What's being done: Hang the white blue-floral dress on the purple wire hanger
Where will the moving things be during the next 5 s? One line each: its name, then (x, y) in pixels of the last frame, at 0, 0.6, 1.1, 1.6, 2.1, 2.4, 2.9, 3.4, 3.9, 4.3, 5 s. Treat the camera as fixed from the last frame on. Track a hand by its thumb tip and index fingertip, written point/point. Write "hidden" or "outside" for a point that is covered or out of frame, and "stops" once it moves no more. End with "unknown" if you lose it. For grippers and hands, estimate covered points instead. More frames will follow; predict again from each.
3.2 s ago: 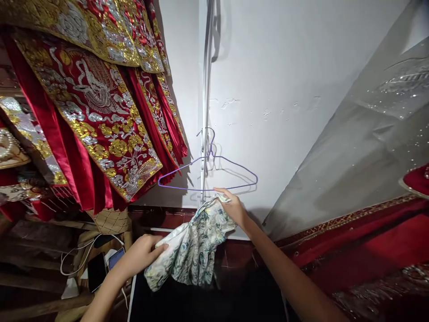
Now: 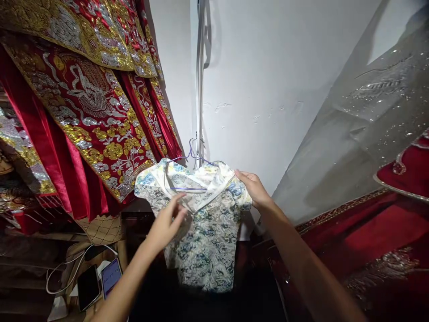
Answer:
white blue-floral dress: (201, 225) (210, 224) (201, 219) (203, 218) (203, 223) (204, 222) (203, 219) (211, 218) (204, 221) (203, 211) (215, 223)
purple wire hanger: (191, 170) (201, 186) stops
left hand: (186, 210)/(188, 199) (211, 252)/(212, 261) (207, 254)/(210, 262) (211, 259)/(212, 261) (208, 249)/(207, 256) (214, 260)/(215, 268) (214, 253)/(212, 265) (206, 196)/(208, 202) (203, 210)/(200, 219) (208, 228)/(203, 235) (171, 192)/(175, 191)
right hand: (236, 173)/(229, 177) (245, 220)/(249, 215) (208, 256)/(205, 253) (212, 262)/(216, 268) (212, 265)/(220, 272) (214, 266)/(220, 271) (217, 261)/(220, 267) (222, 255)/(223, 258) (207, 204)/(205, 208) (232, 188)/(228, 193) (257, 226)/(262, 226)

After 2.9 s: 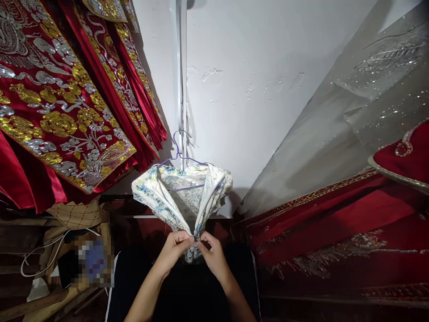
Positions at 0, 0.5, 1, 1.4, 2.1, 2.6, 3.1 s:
white blue-floral dress: (185, 202) (192, 202) (181, 206) (182, 195) (196, 207) (170, 221) (171, 240)
left hand: (193, 235)/(190, 246) (184, 179)/(187, 186) (181, 195)/(178, 203) (188, 211)/(183, 218) (149, 174)/(155, 173) (135, 197)/(138, 196) (194, 246)/(195, 234)
right hand: (196, 241)/(199, 246) (201, 235)/(203, 238) (185, 188)/(184, 192) (213, 170)/(210, 176) (238, 208)/(242, 209) (213, 214)/(214, 216) (183, 215)/(181, 225)

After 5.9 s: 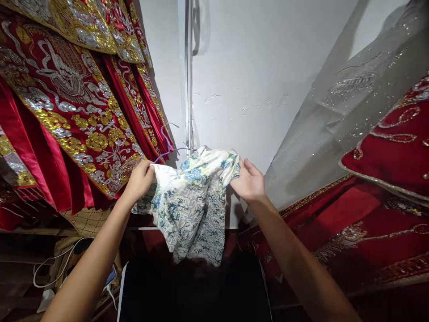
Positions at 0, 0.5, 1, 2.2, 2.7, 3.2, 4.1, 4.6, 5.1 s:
white blue-floral dress: (194, 201) (161, 250) (199, 206) (192, 195) (194, 199) (191, 201) (183, 199) (200, 224) (191, 237)
purple wire hanger: (172, 154) (169, 207) (206, 152) (193, 154) stops
left hand: (155, 169)/(156, 172) (197, 176)/(206, 180) (147, 185)/(161, 186) (185, 230)/(184, 222) (194, 226)/(192, 229) (193, 173)/(193, 176) (133, 185)/(135, 180) (180, 202)/(182, 202) (202, 210)/(206, 205)
right hand: (244, 161)/(229, 155) (208, 199)/(205, 183) (238, 166)/(235, 171) (191, 229)/(190, 241) (195, 169)/(190, 175) (198, 180)/(195, 186) (189, 216)/(189, 225) (203, 233)/(202, 246) (208, 207)/(184, 216)

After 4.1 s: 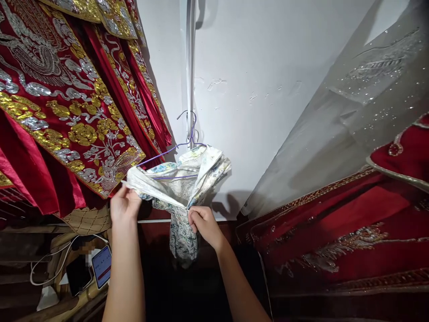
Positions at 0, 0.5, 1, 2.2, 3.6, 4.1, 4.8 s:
white blue-floral dress: (184, 197) (203, 223) (196, 241) (202, 207) (200, 213) (211, 203) (201, 208)
purple wire hanger: (184, 158) (184, 158) (184, 158) (184, 158) (210, 163) (198, 155) (198, 148)
left hand: (130, 183)/(132, 177) (182, 200)/(184, 200) (207, 212)/(211, 205) (158, 198)/(160, 197) (168, 158)/(174, 153) (160, 157)/(165, 150) (143, 171)/(144, 166)
right hand: (192, 215)/(192, 226) (206, 231)/(205, 244) (213, 207)/(187, 216) (228, 182)/(226, 182) (230, 190)/(226, 185) (255, 183)/(249, 179) (262, 163)/(253, 167)

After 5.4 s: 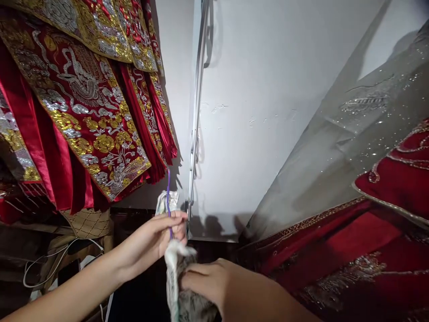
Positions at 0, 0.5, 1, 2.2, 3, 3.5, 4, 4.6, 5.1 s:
white blue-floral dress: (180, 268) (172, 236) (192, 208) (184, 205) (201, 206) (192, 209) (186, 207) (210, 217) (180, 226)
purple wire hanger: (169, 213) (147, 197) (188, 142) (192, 161) stops
left hand: (182, 221)/(189, 218) (139, 190)/(137, 197) (166, 204)/(170, 188) (195, 216)/(182, 213) (196, 167)/(182, 159) (196, 182)/(182, 177) (193, 204)/(186, 197) (182, 178)/(169, 165) (152, 199)/(154, 199)
right hand: outside/(183, 298) (217, 193)/(217, 204) (241, 153)/(237, 159) (193, 230)/(192, 231) (200, 236)/(204, 241) (202, 181)/(196, 172) (209, 163)/(206, 165) (257, 218)/(255, 216) (227, 220)/(223, 215)

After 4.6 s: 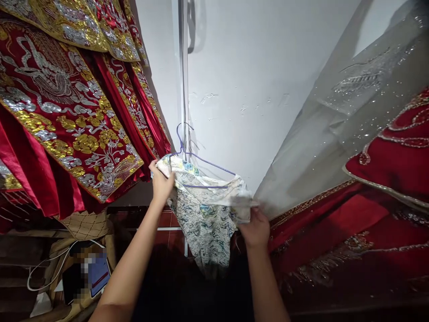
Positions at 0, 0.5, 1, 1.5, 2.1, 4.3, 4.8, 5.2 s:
white blue-floral dress: (204, 210) (176, 222) (183, 239) (201, 235) (191, 217) (197, 189) (155, 255) (151, 233)
purple wire hanger: (192, 168) (192, 168) (192, 168) (192, 168) (192, 168) (159, 146) (167, 209) (180, 185)
left hand: (175, 173)/(161, 161) (146, 198)/(148, 197) (196, 276)/(201, 249) (184, 248)/(184, 245) (150, 207)/(152, 210) (150, 158)/(149, 159) (205, 188)/(204, 191) unknown
right hand: (251, 208)/(249, 206) (223, 212)/(219, 207) (188, 216)/(186, 219) (206, 199)/(202, 193) (220, 186)/(219, 188) (215, 144)/(202, 132) (189, 216)/(195, 183) (213, 201)/(214, 172)

